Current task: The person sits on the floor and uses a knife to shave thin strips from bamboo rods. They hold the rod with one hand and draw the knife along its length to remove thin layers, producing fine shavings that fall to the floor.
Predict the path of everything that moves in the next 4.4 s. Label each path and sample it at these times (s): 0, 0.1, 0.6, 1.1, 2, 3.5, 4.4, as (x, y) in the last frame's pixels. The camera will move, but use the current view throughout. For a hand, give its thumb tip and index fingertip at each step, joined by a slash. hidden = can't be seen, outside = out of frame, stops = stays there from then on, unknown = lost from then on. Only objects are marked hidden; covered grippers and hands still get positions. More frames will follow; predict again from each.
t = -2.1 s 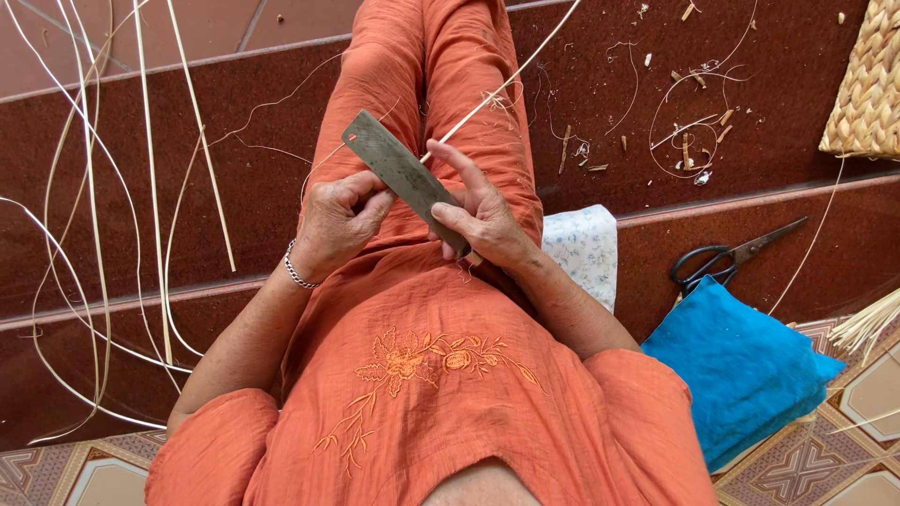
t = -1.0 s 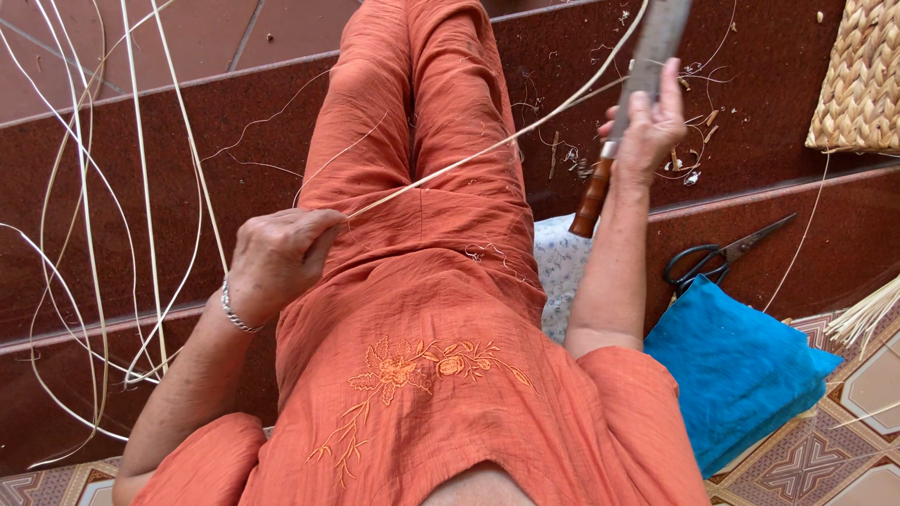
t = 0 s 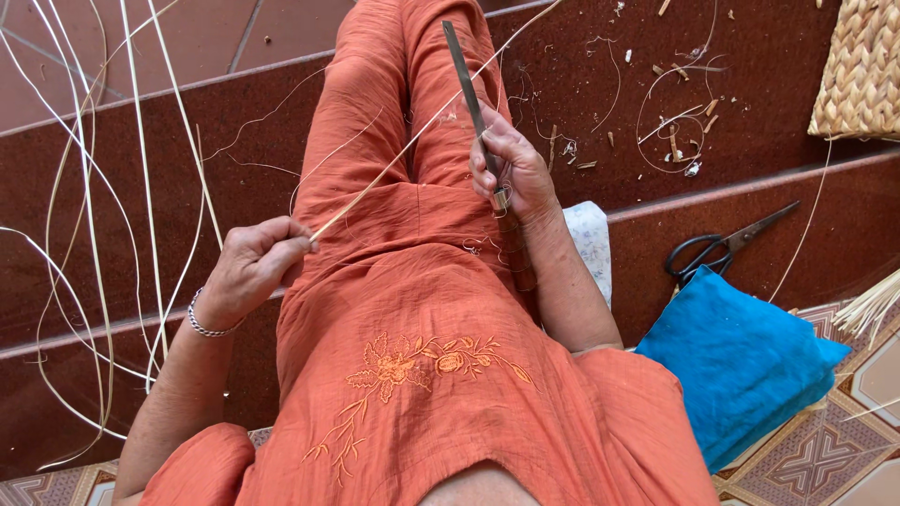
cleaver knife with wooden handle: (488, 157) (484, 158) (439, 169) (411, 213) (431, 203) (435, 206) (424, 213)
long thin bamboo strip: (337, 218) (332, 227) (378, 194) (372, 235) (393, 220) (390, 231) (402, 209)
left hand: (304, 242)/(314, 249) (297, 250)/(306, 262) (376, 216)/(368, 194) (393, 204)/(402, 208) (377, 236)/(387, 243) (369, 250)/(381, 256) (395, 212)/(401, 216)
right hand: (491, 133)/(469, 101) (485, 132)/(465, 99) (439, 151)/(433, 127) (415, 208)/(409, 192) (434, 188)/(436, 180) (438, 191)/(440, 181) (426, 202)/(427, 178)

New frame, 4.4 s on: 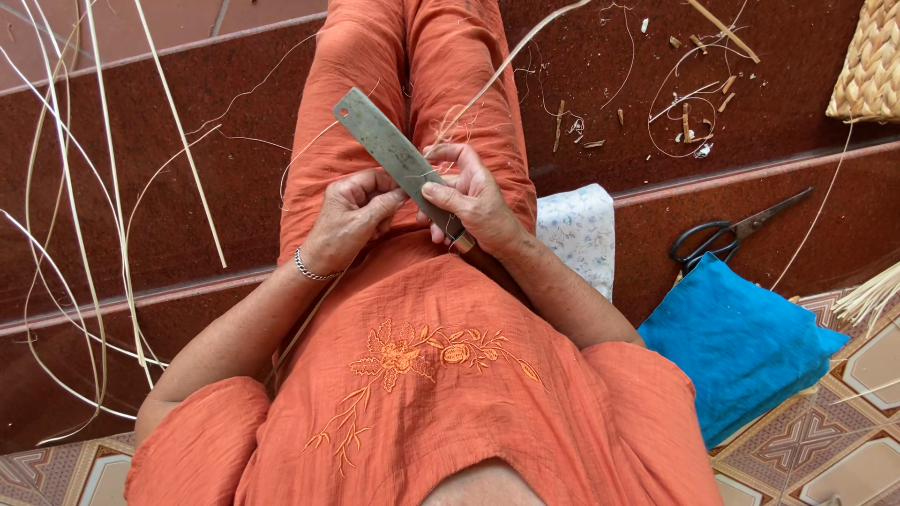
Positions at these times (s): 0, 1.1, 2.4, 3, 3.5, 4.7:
cleaver knife with wooden handle: (429, 194) (448, 183) (465, 177) (444, 200) (446, 198) (644, 94)
long thin bamboo strip: (405, 190) (419, 166) (421, 161) (405, 196) (415, 188) (392, 219)
left hand: (397, 193)/(404, 196) (411, 179)/(412, 178) (404, 174)/(413, 177) (409, 177)/(422, 176) (421, 181)/(426, 168) (362, 236)/(369, 249)
right hand: (431, 183)/(432, 156) (451, 172)/(441, 142) (471, 174)/(462, 138) (453, 198)/(443, 161) (454, 194)/(446, 173) (660, 35)/(674, 15)

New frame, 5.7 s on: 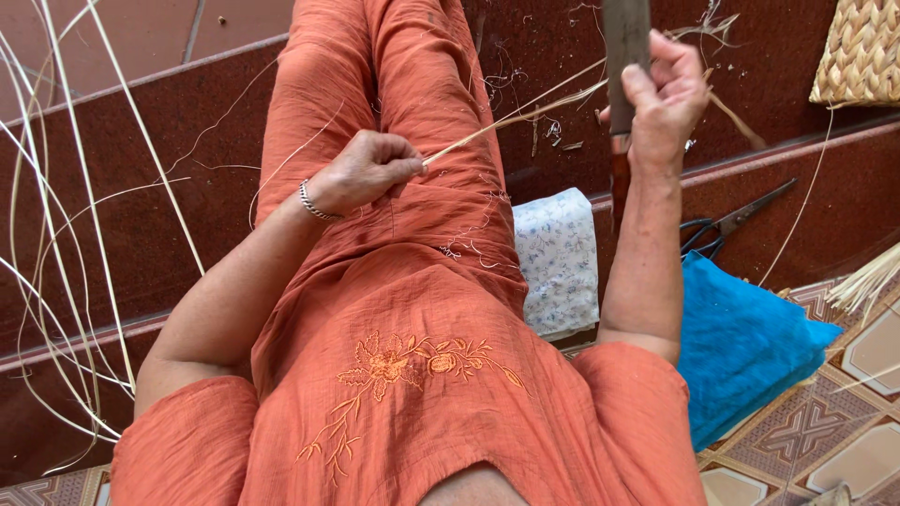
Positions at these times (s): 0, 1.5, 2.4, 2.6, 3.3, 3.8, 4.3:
cleaver knife with wooden handle: (624, 98) (418, 217) (460, 184) (448, 176) (404, 197) stops
long thin bamboo strip: (443, 152) (393, 226) (369, 246) (372, 234) (361, 191) (370, 201) (369, 203)
left hand: (419, 166)/(418, 175) (381, 232)/(388, 238) (340, 270)/(352, 268) (354, 260)/(359, 251) (373, 191)/(380, 180) (366, 216)/(369, 216) (361, 217)/(367, 221)
right hand: (634, 58)/(647, 30) (423, 212)/(421, 195) (459, 178)/(459, 165) (451, 180)/(451, 166) (393, 182)/(392, 167) stops

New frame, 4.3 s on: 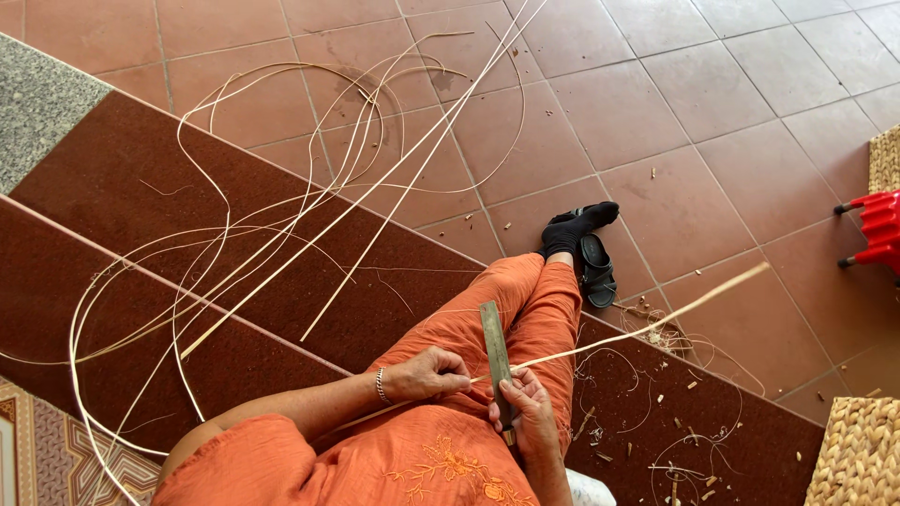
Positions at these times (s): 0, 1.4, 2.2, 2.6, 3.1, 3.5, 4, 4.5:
cleaver knife with wooden handle: (503, 391) (612, 370) (733, 441) (569, 396) (577, 399) (517, 409) (518, 410) (545, 411)
long thin bamboo strip: (477, 379) (452, 379) (440, 331) (543, 374) (526, 389) (502, 399) (499, 403) (489, 410)
left hand: (468, 384)/(465, 390) (428, 386)/(425, 394) (421, 338)/(420, 345) (532, 365)/(534, 372) (505, 398)/(515, 395) (496, 402)/(508, 400) (489, 411)/(503, 403) (468, 418)/(479, 411)
right hand: (509, 381)/(510, 373) (616, 373)/(615, 370) (747, 421)/(748, 416) (581, 397)/(580, 368) (577, 401)/(579, 367) (525, 414)/(527, 395) (524, 417)/(527, 399) (545, 412)/(551, 398)

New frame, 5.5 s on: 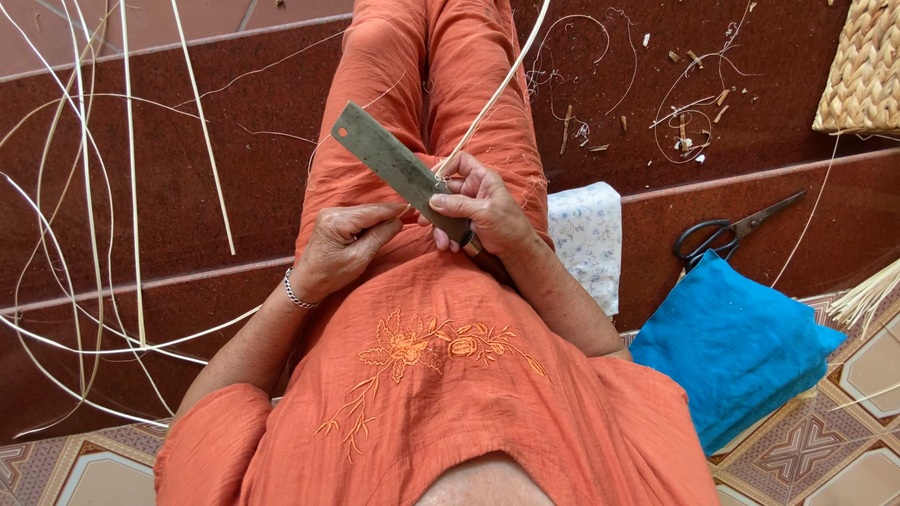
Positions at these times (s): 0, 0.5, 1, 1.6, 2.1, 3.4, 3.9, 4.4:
cleaver knife with wooden handle: (429, 197) (446, 181) (426, 198) (419, 204) (427, 198) (463, 162) (431, 192) (430, 198)
long thin bamboo strip: (405, 209) (393, 226) (401, 206) (396, 214) (400, 226) (399, 210) (409, 207) (402, 203)
left hand: (399, 225)/(410, 206) (378, 249)/(385, 231) (415, 211)/(420, 195) (400, 225)/(400, 217) (390, 245)/(387, 235) (378, 234)/(383, 201) (403, 218)/(402, 212) (395, 217)/(397, 211)
right hand: (438, 196)/(441, 178) (453, 181)/(455, 165) (439, 197)/(439, 173) (432, 205)/(432, 185) (439, 202)/(440, 184) (471, 164)/(479, 145) (446, 191)/(452, 169) (444, 197)/(435, 172)

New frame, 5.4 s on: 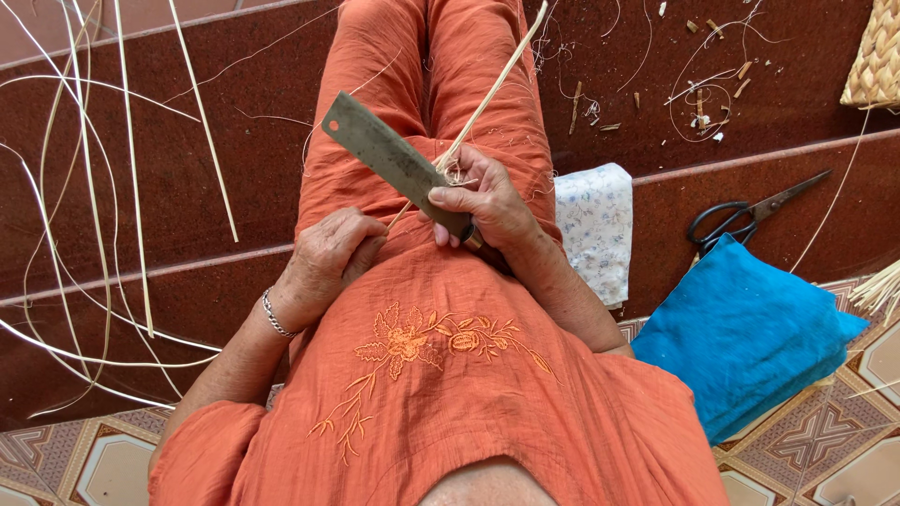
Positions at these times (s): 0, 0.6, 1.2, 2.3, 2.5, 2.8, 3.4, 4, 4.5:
cleaver knife with wooden handle: (425, 188) (441, 173) (520, 133) (586, 103) (507, 134) (595, 87) (503, 138) (589, 82) (484, 145)
long thin bamboo strip: (395, 219) (376, 244) (369, 247) (437, 118) (472, 123) (428, 136) (446, 132) (423, 151) (432, 160)
left hand: (384, 240)/(377, 233) (358, 276)/(349, 268) (334, 288)/(328, 280) (421, 133)/(431, 122) (467, 130)/(462, 92) (405, 152)/(417, 160) (435, 143)/(441, 137) (402, 169)/(408, 169) (418, 178)/(429, 180)
right hand: (435, 190)/(434, 172) (454, 177)/(452, 155) (524, 125)/(528, 114) (589, 100)/(563, 54) (516, 135)/(504, 102) (606, 83)/(600, 46) (513, 135)/(499, 90) (593, 76)/(571, 24) (486, 140)/(479, 120)

